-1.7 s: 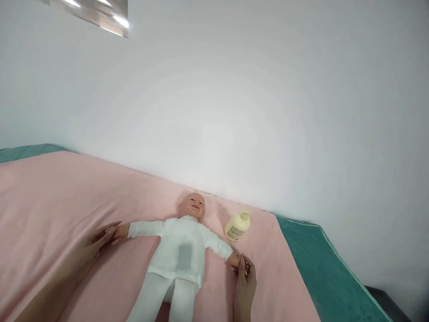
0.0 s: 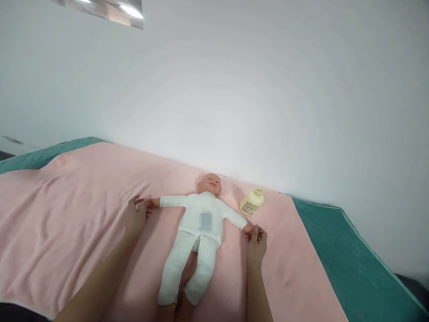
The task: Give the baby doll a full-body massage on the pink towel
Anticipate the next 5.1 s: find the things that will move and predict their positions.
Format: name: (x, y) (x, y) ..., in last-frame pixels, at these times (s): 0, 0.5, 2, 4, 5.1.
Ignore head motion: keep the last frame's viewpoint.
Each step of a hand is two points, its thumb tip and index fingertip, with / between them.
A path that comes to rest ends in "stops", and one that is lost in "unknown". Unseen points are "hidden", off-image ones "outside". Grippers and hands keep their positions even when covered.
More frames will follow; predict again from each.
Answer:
left hand: (147, 198)/(140, 194) (154, 262)/(153, 270) (170, 271)/(180, 260) unknown
right hand: (257, 225)/(255, 226) (256, 226)/(254, 227) (230, 228)/(231, 217) (251, 229)/(252, 227) (249, 224)/(251, 222)

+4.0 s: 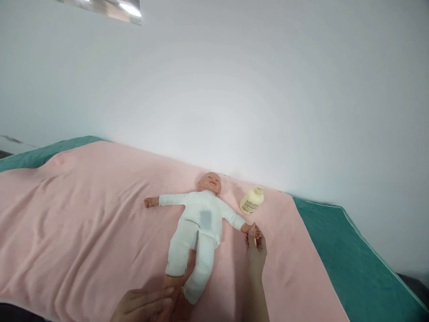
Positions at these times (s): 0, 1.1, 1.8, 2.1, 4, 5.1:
right hand: (252, 228)/(252, 226) (249, 223)/(251, 221) (254, 231)/(253, 231) (254, 226)/(252, 227) (255, 225)/(254, 225) (229, 222)/(232, 215)

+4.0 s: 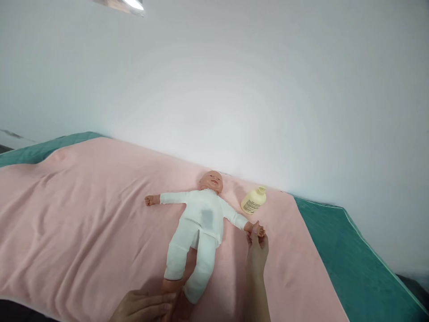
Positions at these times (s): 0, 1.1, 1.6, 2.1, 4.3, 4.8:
left hand: (161, 321)/(172, 304) (168, 261)/(172, 245) unknown
right hand: (256, 225)/(256, 225) (230, 222)/(233, 215) (256, 229)/(253, 232) (255, 230)/(254, 230) (256, 227)/(255, 228) (221, 230)/(221, 219)

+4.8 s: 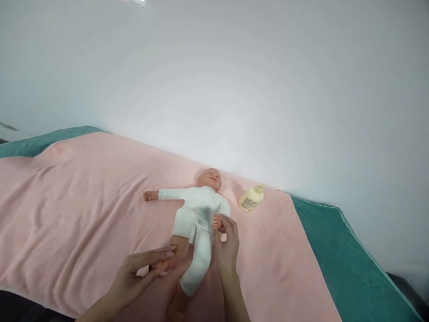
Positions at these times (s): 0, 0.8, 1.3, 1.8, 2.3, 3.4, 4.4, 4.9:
left hand: (163, 266)/(170, 252) (154, 309)/(168, 296) outside/(162, 312) (169, 267)/(176, 256) (174, 250)/(179, 238) outside/(163, 314) unknown
right hand: (219, 226)/(219, 215) (241, 222)/(245, 218) (254, 226)/(250, 229) (218, 225)/(218, 214) (219, 225)/(218, 214) unknown

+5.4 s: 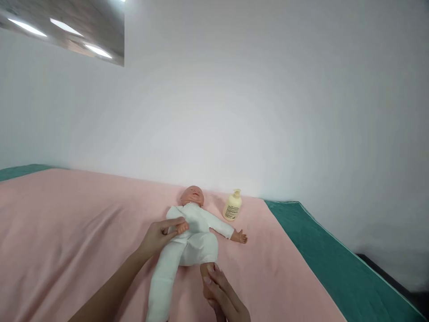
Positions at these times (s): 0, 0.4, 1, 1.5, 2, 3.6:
left hand: (181, 226)/(184, 217) (177, 225)/(180, 217) (140, 209)/(140, 210) (142, 206)/(141, 208) (178, 230)/(184, 221) (147, 207)/(143, 205)
right hand: (216, 292)/(206, 274) (214, 261)/(206, 243) (190, 228)/(190, 215) (183, 200)/(187, 191) (207, 270)/(198, 254) (210, 289)/(209, 266)

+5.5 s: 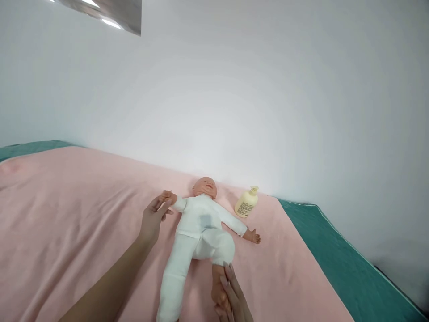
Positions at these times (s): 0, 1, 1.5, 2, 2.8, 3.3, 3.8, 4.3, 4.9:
left hand: (172, 200)/(171, 195) (164, 200)/(158, 194) (152, 201)/(151, 202) (181, 209)/(178, 198) (176, 205)/(172, 196) (151, 201)/(151, 201) (167, 199)/(163, 194) (188, 226)/(197, 218) (158, 197)/(152, 193)
right hand: (225, 297)/(223, 271) (210, 314)/(214, 286) unknown

